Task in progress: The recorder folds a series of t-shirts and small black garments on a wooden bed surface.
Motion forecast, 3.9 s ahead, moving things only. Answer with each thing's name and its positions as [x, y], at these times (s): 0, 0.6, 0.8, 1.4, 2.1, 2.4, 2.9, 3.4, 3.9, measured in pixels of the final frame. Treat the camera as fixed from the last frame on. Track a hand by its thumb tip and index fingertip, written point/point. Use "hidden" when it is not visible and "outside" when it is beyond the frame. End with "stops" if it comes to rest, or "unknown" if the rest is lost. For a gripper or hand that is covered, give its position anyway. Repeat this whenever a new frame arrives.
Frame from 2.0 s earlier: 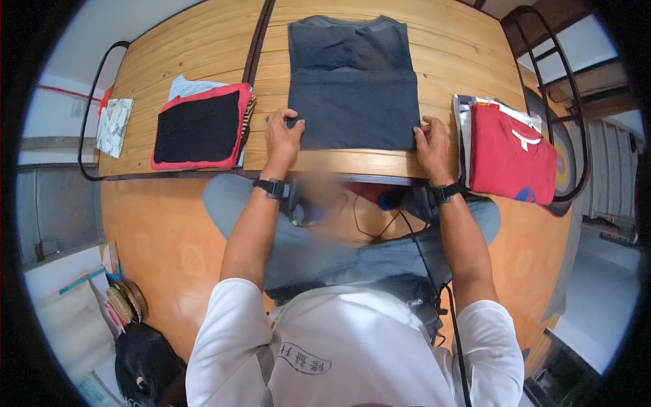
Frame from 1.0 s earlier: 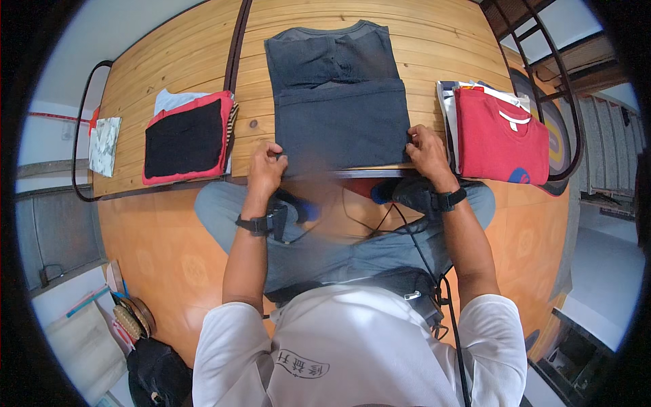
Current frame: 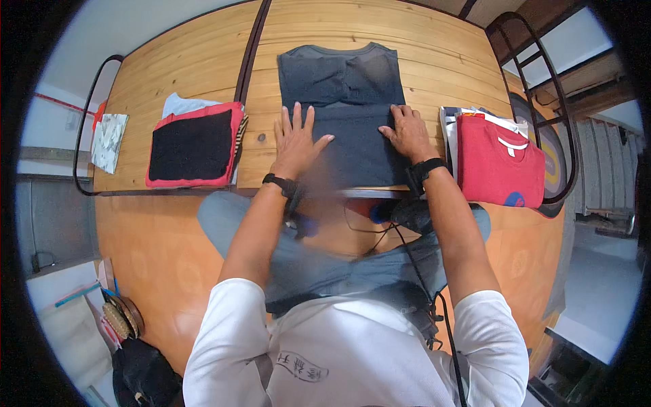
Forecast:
left hand: [331, 137]/[310, 107] [346, 167]/[330, 131] [338, 157]/[317, 126] [338, 156]/[318, 127] [338, 156]/[318, 128] [339, 155]/[319, 127] [339, 155]/[318, 127] [319, 97]/[301, 82] [309, 83]/[293, 62]
right hand: [382, 128]/[393, 106] [362, 155]/[377, 126] [365, 155]/[381, 127] [366, 155]/[382, 127] [366, 154]/[382, 127] [368, 153]/[382, 126] [366, 154]/[382, 127] [386, 104]/[400, 86] [389, 76]/[399, 63]

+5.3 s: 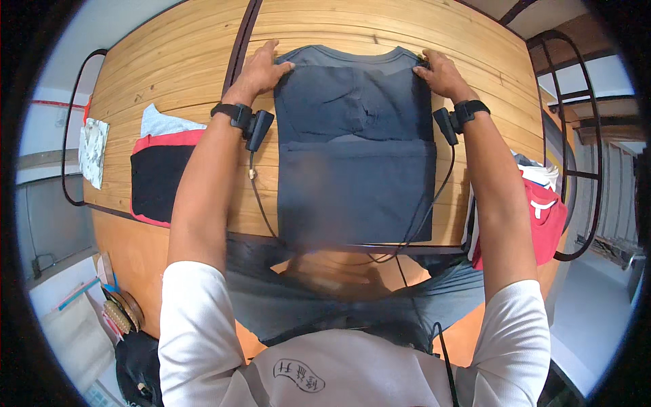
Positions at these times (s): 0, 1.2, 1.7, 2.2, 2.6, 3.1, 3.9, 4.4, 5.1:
dark gray t-shirt: [355, 144] [362, 194] [361, 195] [359, 190] [358, 192] [360, 186] stops
left hand: [290, 65]/[275, 42] [289, 174]/[294, 156] [289, 203]/[288, 190] [292, 219]/[296, 206] [288, 220]/[292, 213] [331, 225]/[325, 215] [355, 177]/[342, 136] [364, 175]/[350, 131] [294, 182]/[270, 163]
right hand: [415, 69]/[424, 52] [446, 174]/[451, 163] [441, 201]/[440, 194] [432, 221]/[431, 212] [434, 224]/[430, 222] [411, 223]/[420, 213] [383, 174]/[392, 147] [370, 159]/[387, 127] [402, 151]/[419, 132]

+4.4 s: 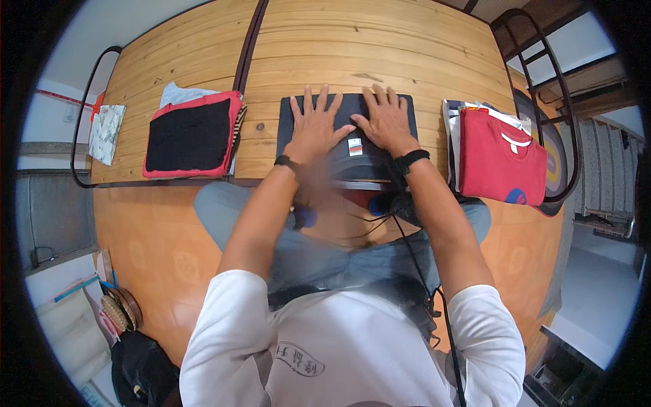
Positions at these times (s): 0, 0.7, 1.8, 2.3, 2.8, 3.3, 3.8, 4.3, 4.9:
left hand: [352, 130]/[337, 96] [292, 144]/[271, 131] [315, 132]/[288, 119] [354, 96]/[355, 81] [356, 186]/[340, 146] [345, 160]/[327, 122] [318, 144]/[286, 122] [303, 143]/[296, 139] [307, 148]/[300, 135]
right hand: [355, 116]/[368, 90] [382, 110]/[396, 96] [380, 127]/[397, 123] [365, 177]/[373, 184] [370, 130]/[379, 105] [376, 131]/[391, 110] [387, 127]/[405, 111] [402, 129]/[413, 128] [404, 127]/[404, 126]

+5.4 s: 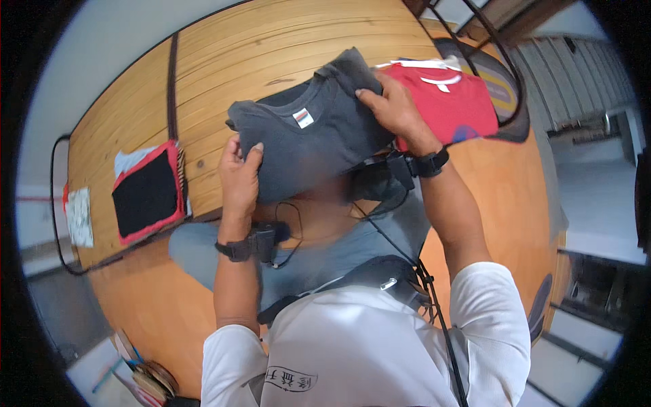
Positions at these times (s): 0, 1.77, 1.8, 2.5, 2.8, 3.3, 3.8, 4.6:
dark gray t-shirt: [312, 130] [434, 108] [435, 107] [439, 102] stops
black shorts: [145, 195] [145, 195] [145, 195] [145, 195] [145, 195] [140, 201] [152, 187] [270, 145]
left hand: [261, 144]/[257, 132] [416, 134]/[402, 96] [417, 134]/[400, 95] [358, 118]/[343, 94] [194, 141]/[177, 139] [166, 179]/[162, 182] [170, 149]/[171, 148] [246, 156]/[230, 153]
right hand: [359, 92]/[365, 83] [437, 96]/[455, 85] [437, 96]/[455, 85] [400, 92]/[418, 71] [345, 101]/[353, 78] [294, 147]/[292, 124] [280, 163]/[279, 134] [318, 128]/[322, 117]

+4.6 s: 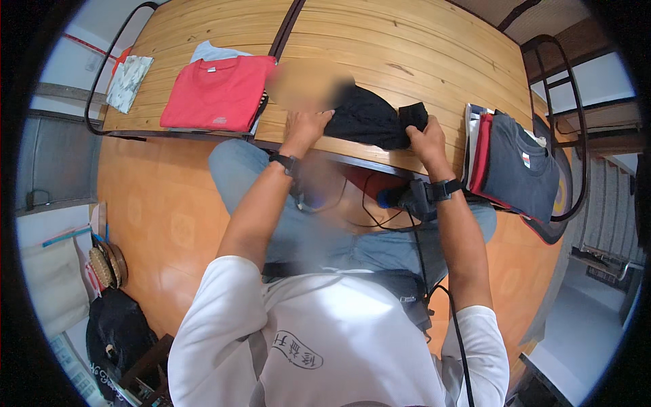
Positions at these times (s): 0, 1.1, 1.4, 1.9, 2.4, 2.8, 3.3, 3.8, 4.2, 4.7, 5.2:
black shorts: [361, 117] [382, 135] [380, 128] [391, 10] [376, 85] [373, 90] [374, 97] [373, 95] [376, 106] [388, 116] [370, 93]
left hand: [331, 114]/[317, 103] [378, 123]/[373, 118] [370, 98]/[371, 99] outside/[316, 2] [322, 105]/[315, 107] [316, 117]/[307, 117] [330, 136]/[312, 134] [333, 116]/[330, 89] [336, 124]/[331, 103] [389, 95]/[394, 74] [352, 71]/[331, 50]
right hand: [408, 128]/[416, 120] [374, 116]/[371, 114] [394, 111]/[391, 108] [474, 23]/[473, 17] [420, 127]/[423, 124] [413, 139]/[417, 137] [433, 135]/[441, 123] [352, 155]/[350, 129] [364, 166]/[375, 158] [405, 137]/[426, 117] [415, 100]/[428, 78]

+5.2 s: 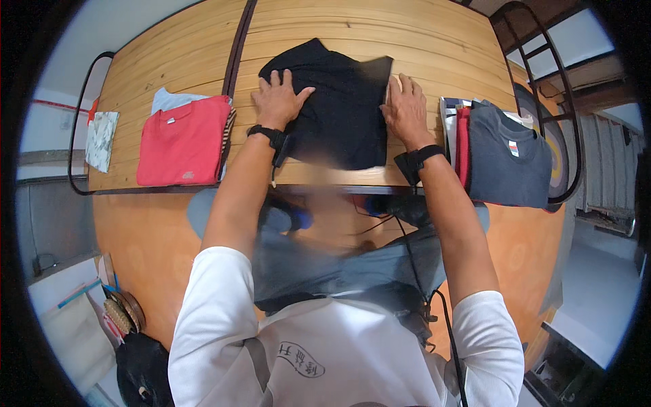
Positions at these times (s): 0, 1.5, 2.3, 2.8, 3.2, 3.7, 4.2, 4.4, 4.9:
left hand: [311, 88]/[286, 70] [309, 82]/[311, 62] [292, 108]/[285, 83] [292, 174]/[294, 124] [291, 190]/[299, 146] [287, 184]/[289, 172] [284, 161]/[284, 152] [282, 154]/[282, 149] [277, 152]/[279, 145]
right hand: [383, 105]/[392, 79] [392, 87]/[389, 71] [384, 114]/[392, 88] [396, 164]/[394, 139] [399, 173]/[397, 144] [398, 187]/[396, 162] [402, 173]/[401, 163] [404, 167]/[402, 160] [411, 161]/[411, 153]

